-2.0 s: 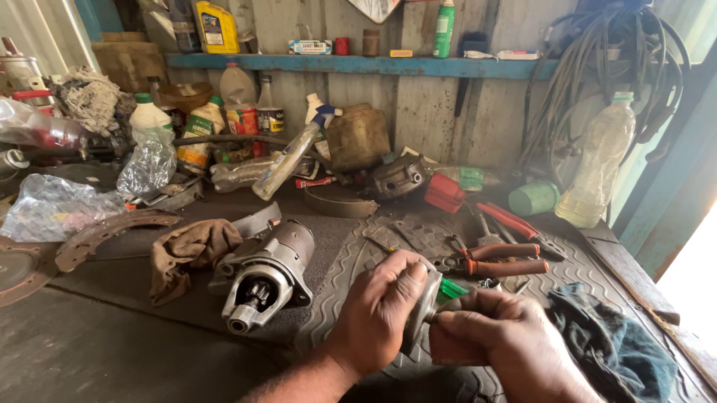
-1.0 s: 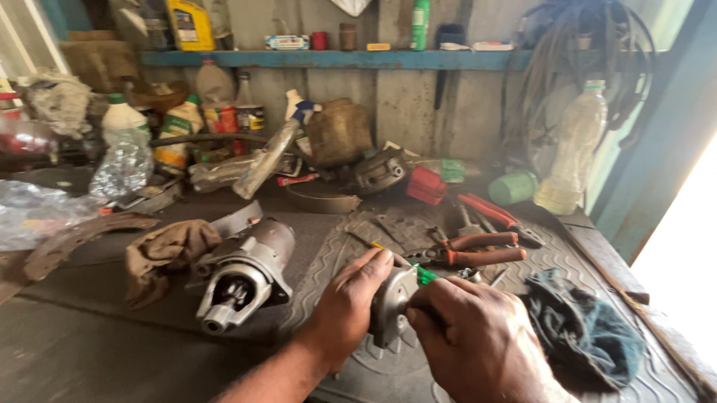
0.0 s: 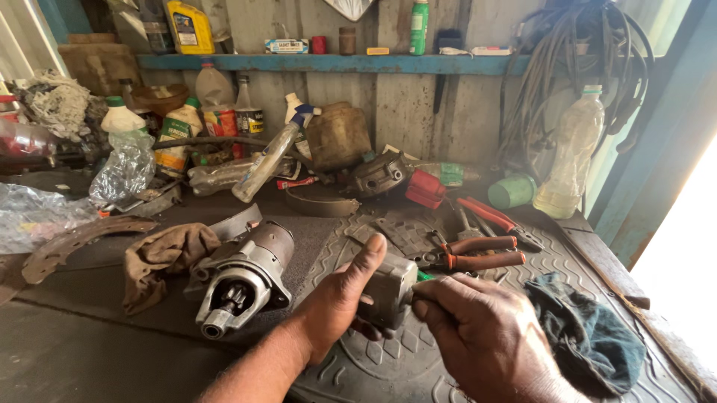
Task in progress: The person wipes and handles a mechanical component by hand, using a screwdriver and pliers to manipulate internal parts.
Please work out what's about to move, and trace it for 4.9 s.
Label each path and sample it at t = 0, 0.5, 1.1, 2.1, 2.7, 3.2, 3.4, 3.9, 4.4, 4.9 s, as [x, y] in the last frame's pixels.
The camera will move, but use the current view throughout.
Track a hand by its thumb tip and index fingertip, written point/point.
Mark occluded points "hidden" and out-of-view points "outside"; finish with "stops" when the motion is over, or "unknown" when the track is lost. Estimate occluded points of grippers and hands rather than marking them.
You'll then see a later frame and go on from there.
round metal motor end cap: [389, 291] [397, 297] [404, 296] [383, 306] [382, 298] [382, 302] stops
left hand: [372, 239]/[404, 289] [386, 266]/[408, 266] [387, 270]/[408, 268] [372, 239]/[396, 261] [365, 244]/[392, 264] [368, 250]/[396, 269] [376, 258]/[399, 273] stops
right hand: [422, 307]/[421, 293] [419, 311]/[430, 308] [421, 309]/[421, 312] [416, 324]/[416, 308] [401, 313]/[406, 282] [400, 319]/[411, 312] [409, 321]/[418, 317] [402, 321]/[415, 317] [409, 325]/[419, 317] [404, 326]/[412, 317]

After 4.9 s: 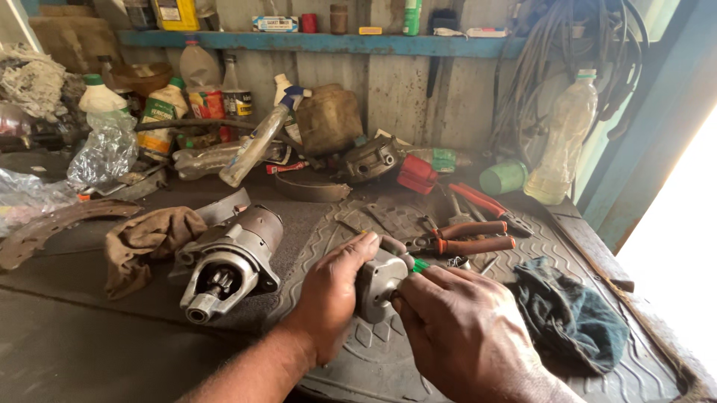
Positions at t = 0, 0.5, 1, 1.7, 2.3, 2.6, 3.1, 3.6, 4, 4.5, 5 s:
round metal motor end cap: [382, 285] [391, 281] [385, 280] [384, 280] [390, 284] [395, 290] [391, 287] [392, 269] [381, 276] [381, 281] [384, 287]
reddish-brown sandpaper piece: hidden [412, 333] [409, 315] [403, 285] [418, 318] [423, 332] [419, 332] [417, 318] [411, 310] [399, 294] [393, 311]
left hand: [367, 239]/[400, 254] [385, 251]/[414, 239] [375, 221]/[409, 257] [375, 228]/[402, 265] [379, 242]/[401, 242] [390, 251]/[410, 248] [387, 250]/[406, 245] [362, 240]/[381, 202] [376, 231]/[406, 247] [375, 230]/[394, 276] [375, 240]/[401, 278]
right hand: [399, 308]/[408, 299] [402, 300]/[394, 316] [413, 301]/[413, 278] [411, 299]/[423, 291] [410, 302]/[426, 302] [411, 293]/[402, 292] [410, 294]/[403, 300] [412, 288]/[408, 303] [412, 298]/[421, 275] [407, 300]/[415, 291] [408, 304]/[425, 305]

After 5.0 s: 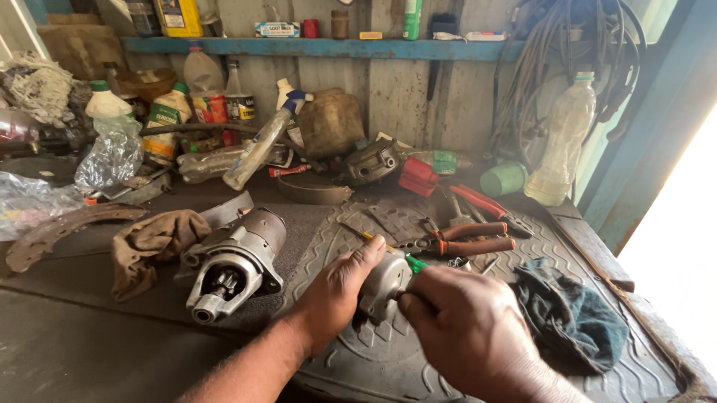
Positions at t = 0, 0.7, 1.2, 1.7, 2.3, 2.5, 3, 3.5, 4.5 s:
round metal motor end cap: [384, 287] [346, 245] [355, 250] [359, 262] [381, 274] [370, 280] [390, 283] [368, 278] [368, 262]
reddish-brown sandpaper piece: [392, 307] [388, 317] [381, 332] stops
dark blue rag: [570, 316] [570, 316] [570, 316] [570, 316] [456, 257] [405, 284] [431, 302] [389, 259] [385, 304]
left hand: [375, 240]/[401, 277] [304, 203]/[364, 210] [322, 203]/[381, 224] [326, 213]/[383, 240] [358, 224]/[397, 265] [361, 230]/[399, 270] [373, 236]/[409, 261] [354, 228]/[392, 253] [340, 233]/[386, 256]
right hand: [409, 303]/[425, 304] [399, 336]/[400, 332] [542, 263]/[550, 267] [531, 252]/[533, 253] [453, 253]/[452, 230] [394, 297]/[391, 262] [431, 267]/[441, 266] [399, 291]/[393, 251] [387, 310]/[376, 269]

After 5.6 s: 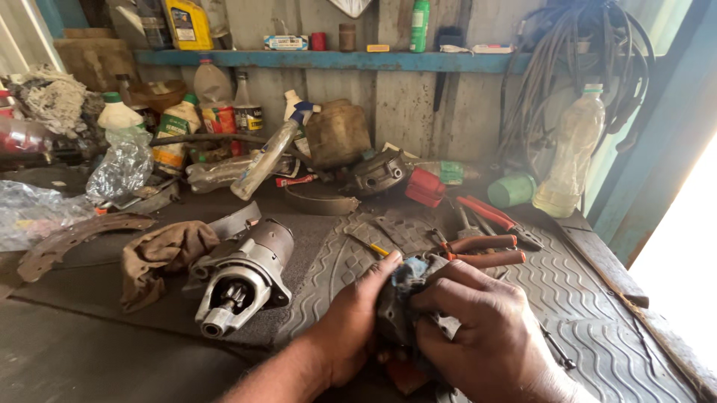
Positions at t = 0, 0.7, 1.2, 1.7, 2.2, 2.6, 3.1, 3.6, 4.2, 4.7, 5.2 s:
round metal motor end cap: [392, 310] [369, 266] [357, 256] [364, 267] [388, 288] [389, 292] [398, 295] [398, 298] [407, 304] [382, 284] [388, 294]
reddish-brown sandpaper piece: [403, 374] [403, 374] [403, 374] [424, 327] [435, 295] [434, 302] hidden hidden [456, 340] [433, 316] [441, 298]
dark blue rag: [417, 293] [515, 282] [561, 301] stops
left hand: [395, 254]/[422, 298] [337, 225]/[374, 245] [324, 218]/[364, 242] [333, 226]/[374, 255] [367, 238]/[394, 275] [371, 242]/[399, 281] [387, 257]/[407, 265] [388, 262]/[405, 266] [392, 268]/[417, 280] [360, 239]/[387, 251] [377, 247]/[401, 293]
right hand: [428, 326]/[422, 310] [571, 240]/[554, 223] [418, 328]/[422, 307] [406, 344]/[411, 323] [423, 307]/[423, 292] [419, 308]/[420, 292] [425, 313]/[431, 312] [429, 305]/[434, 305] [431, 306]/[435, 318] [410, 355]/[413, 287] [410, 317]/[422, 305]

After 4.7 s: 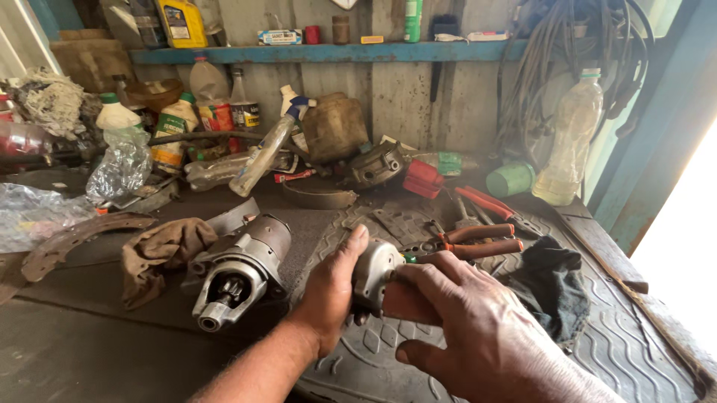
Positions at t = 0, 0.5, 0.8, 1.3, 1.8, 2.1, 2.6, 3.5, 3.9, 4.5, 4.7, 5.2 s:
round metal motor end cap: [375, 276] [380, 286] [389, 289] [390, 293] [388, 294] [398, 292] [395, 267] [392, 280] [399, 274] [403, 274] stops
reddish-brown sandpaper piece: [410, 302] [425, 287] [433, 279] [432, 288] [436, 284] [439, 282] [444, 271] [430, 277] [445, 268] [452, 271] [440, 269] [453, 270]
left hand: [351, 232]/[380, 244] [368, 239]/[394, 284] [373, 248]/[403, 263] [376, 253]/[398, 272] [376, 246]/[404, 287] [391, 259]/[410, 256] [369, 244]/[381, 213] [373, 249]/[408, 270] [382, 264]/[403, 233] [388, 295]/[407, 237] [379, 250]/[410, 259] [396, 300]/[411, 243]
right hand: [401, 345]/[404, 278] [400, 308]/[412, 295] [423, 287]/[416, 301] [411, 298]/[414, 293] [409, 305]/[416, 293] [418, 287]/[408, 291] [425, 280]/[413, 277] [425, 287]/[426, 271] [431, 279]/[431, 268] [436, 283]/[434, 279] [432, 280]/[436, 262] [436, 278]/[431, 284]

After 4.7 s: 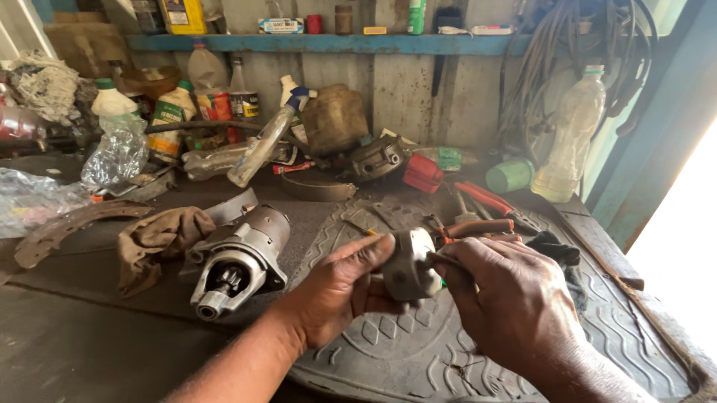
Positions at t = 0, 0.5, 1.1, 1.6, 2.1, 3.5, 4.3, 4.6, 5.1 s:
reddish-brown sandpaper piece: [445, 261] [456, 262] [463, 259] [449, 264] [445, 266] [447, 270] [461, 264] [445, 265] [467, 264]
left hand: [385, 240]/[414, 251] [402, 289]/[416, 234] [406, 290]/[419, 232] [383, 243]/[396, 217] [374, 230]/[404, 270] [390, 256]/[409, 255] [405, 294]/[416, 240] [385, 256]/[408, 251] [415, 314]/[426, 235]
right hand: [437, 271]/[441, 254] [440, 270]/[434, 277] [442, 268]/[439, 275] [429, 275]/[429, 258] [435, 278]/[436, 260] [442, 271]/[442, 260] [445, 278]/[438, 274] [444, 272]/[443, 259] [443, 274]/[434, 278]

